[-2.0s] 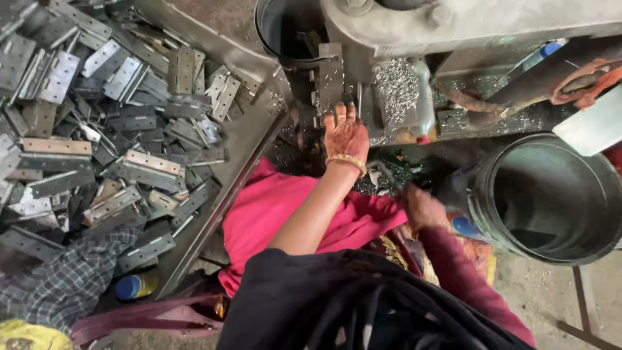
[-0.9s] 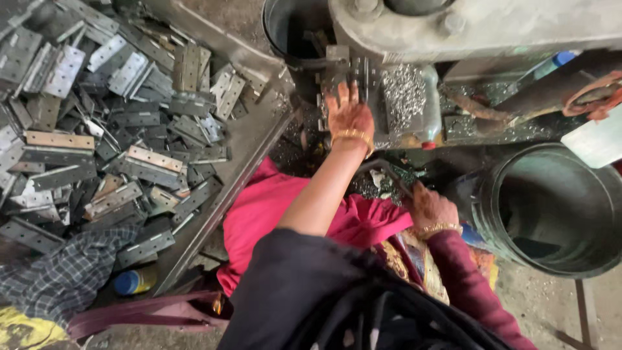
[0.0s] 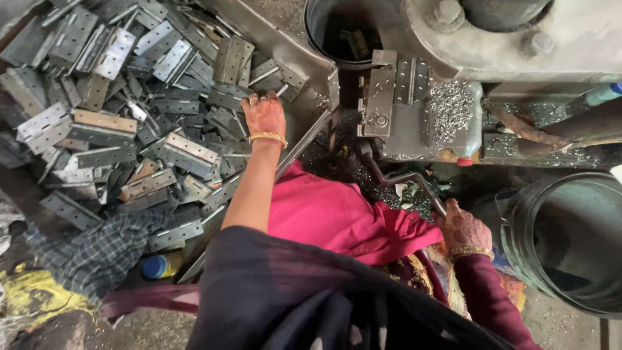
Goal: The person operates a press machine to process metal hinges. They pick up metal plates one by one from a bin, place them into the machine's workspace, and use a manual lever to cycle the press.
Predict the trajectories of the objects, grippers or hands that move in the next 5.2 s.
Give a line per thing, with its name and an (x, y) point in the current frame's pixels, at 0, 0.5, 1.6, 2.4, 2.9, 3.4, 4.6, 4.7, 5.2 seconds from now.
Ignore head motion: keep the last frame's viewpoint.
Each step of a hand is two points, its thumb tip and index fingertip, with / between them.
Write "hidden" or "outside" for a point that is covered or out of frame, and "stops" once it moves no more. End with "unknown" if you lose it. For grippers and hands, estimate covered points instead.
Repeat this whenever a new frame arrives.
steel hinge: (264, 95) (315, 124) (409, 117) (408, 96) (406, 88) (415, 148) (407, 109) (407, 105) (404, 110)
left hand: (272, 105)/(270, 102) (286, 117)/(289, 105) (398, 138)/(398, 127) (398, 123)/(397, 113) (402, 118)/(405, 96) (411, 155)/(413, 149) (404, 130)/(403, 108) (402, 130)/(402, 116) (398, 138)/(396, 131)
right hand: (434, 215)/(449, 211) (446, 225)/(458, 204) (431, 222)/(443, 217) (431, 224)/(446, 222) (424, 223)/(435, 218) (440, 220)/(450, 212) (428, 223)/(439, 219) (429, 215)/(441, 214) (430, 215)/(440, 217)

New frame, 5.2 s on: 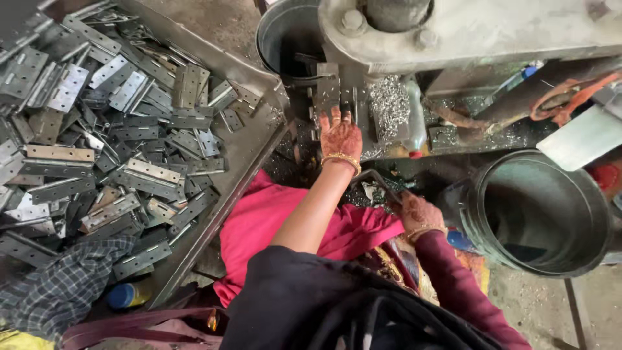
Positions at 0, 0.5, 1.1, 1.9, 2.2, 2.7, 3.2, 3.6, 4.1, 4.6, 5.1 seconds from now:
steel hinge: (350, 107) (350, 94) (354, 81) (359, 85) (359, 85) (359, 85) (359, 85) (359, 85) hidden hidden hidden
steel hinge: (206, 143) (206, 143) (206, 143) (222, 134) (226, 131) (235, 134) (366, 126) (358, 113) (355, 102) (359, 108) (354, 101)
steel hinge: (223, 95) (223, 95) (223, 95) (241, 114) (255, 117) stops
left hand: (351, 135)/(350, 129) (350, 124)/(349, 116) (345, 120)/(346, 100) (252, 139)/(246, 117) (264, 136)/(234, 123) (235, 143)/(226, 127) (370, 140)/(367, 122) (361, 138)/(356, 135) (355, 133)/(353, 121) (356, 138)/(354, 126) (354, 132)/(351, 125)
right hand: (394, 203)/(404, 203) (394, 214)/(403, 211) (395, 227)/(389, 210) (401, 211)/(413, 212) (400, 208)/(415, 206) (395, 205)/(410, 201) (401, 209)/(414, 193) (406, 201)/(416, 195) (399, 199)/(411, 199) (392, 212)/(403, 210) (397, 209)/(406, 207)

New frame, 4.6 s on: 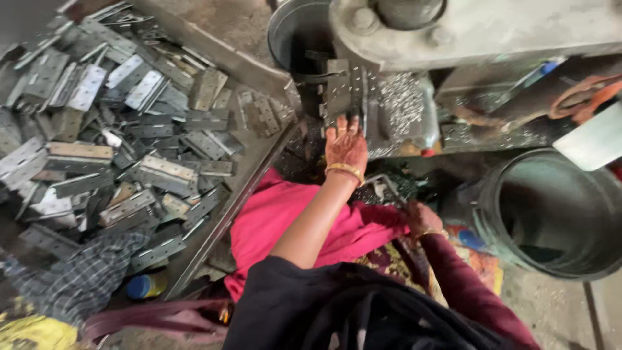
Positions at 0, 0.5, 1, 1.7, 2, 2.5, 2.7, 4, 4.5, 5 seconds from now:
bent metal press lever: (385, 181) (380, 177) (381, 171) (379, 169) (380, 169) (384, 183) (380, 168) (383, 171) (384, 177) (386, 166)
steel hinge: (361, 105) (355, 98) (352, 89) (368, 118) (362, 122) (360, 113) (353, 100) (360, 82) stops
steel hinge: (262, 116) (262, 116) (262, 116) (262, 116) (262, 116) (262, 116) (262, 116) (262, 116) (252, 139) (312, 119)
left hand: (358, 135)/(356, 123) (356, 129)/(353, 122) (353, 114)/(351, 107) (368, 136)/(372, 128) (364, 137)/(361, 135) (356, 132)/(353, 122) (354, 131)/(351, 126) (279, 131)/(270, 121) (258, 144)/(237, 140) (316, 140)/(314, 126)
right hand: (395, 210)/(406, 207) (400, 206)/(409, 204) (399, 208)/(410, 206) (400, 203)/(411, 186) (403, 203)/(413, 189) (398, 215)/(406, 211) (408, 214)/(417, 210) (405, 209)/(415, 196) (405, 209)/(415, 198) (401, 202)/(416, 185)

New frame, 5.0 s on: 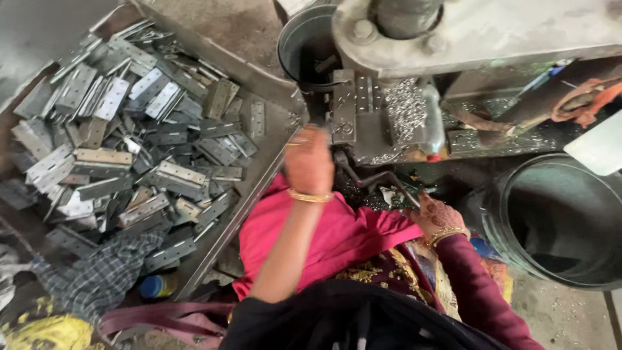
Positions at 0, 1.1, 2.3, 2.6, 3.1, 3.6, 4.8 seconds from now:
bent metal press lever: (392, 177) (388, 186) (387, 185) (387, 189) (391, 180) (389, 179) (382, 193)
steel hinge: (317, 131) (360, 119) (355, 101) (356, 98) (381, 152) (365, 135) (350, 124)
left hand: (322, 151)/(321, 139) (365, 138)/(365, 126) (361, 121)/(359, 109) (360, 122)/(359, 111) (368, 163)/(366, 149) (365, 152)/(365, 142) (363, 156)/(360, 146)
right hand: (407, 212)/(422, 196) (406, 218)/(418, 217) (402, 214)/(413, 212) (400, 217)/(411, 214) (403, 210)/(418, 195) (410, 212)/(418, 201) (399, 221)/(407, 220)

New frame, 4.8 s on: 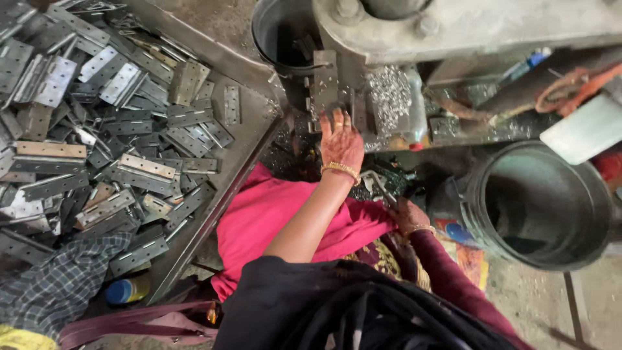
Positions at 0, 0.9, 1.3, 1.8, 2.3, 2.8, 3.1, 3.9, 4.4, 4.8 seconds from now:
bent metal press lever: (375, 178) (380, 176) (382, 175) (387, 178) (390, 169) (390, 169) (390, 169) (376, 160) (378, 168) (376, 172)
steel hinge: (347, 105) (357, 87) (350, 76) (359, 69) (359, 69) (359, 69) (359, 69) (359, 69) hidden hidden
steel hinge: (232, 104) (232, 104) (232, 104) (241, 93) (256, 129) (351, 170) (363, 116) (352, 90) (352, 99) (350, 90)
left hand: (357, 139)/(354, 128) (357, 120)/(357, 105) (360, 112)/(355, 96) (252, 109)/(250, 106) (268, 137)/(258, 123) (349, 159)/(351, 154) (358, 121)/(349, 103) (358, 126)/(355, 119) (355, 122)/(354, 110) (351, 120)/(352, 108)
right hand: (391, 206)/(399, 205) (393, 208)/(406, 207) (394, 210)/(405, 208) (404, 209)/(417, 208) (366, 183)/(384, 149) (367, 173)/(363, 157) (404, 172)/(420, 146) (394, 201)/(407, 197) (401, 205)/(411, 205) (399, 210)/(410, 209)

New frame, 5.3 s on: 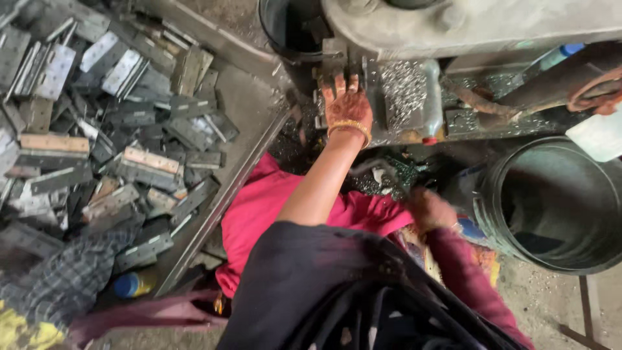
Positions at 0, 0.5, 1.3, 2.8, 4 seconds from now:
steel hinge: (360, 76) (379, 122) (386, 113) (367, 102) (372, 62)
left hand: (359, 106)/(357, 88) (366, 147)/(368, 130) (376, 140)/(370, 136) (368, 130)/(365, 121) (371, 93)/(367, 80)
right hand: (403, 205)/(413, 205) (402, 191)/(416, 190) (407, 196)/(414, 188) (399, 207)/(408, 202) (404, 197)/(417, 196)

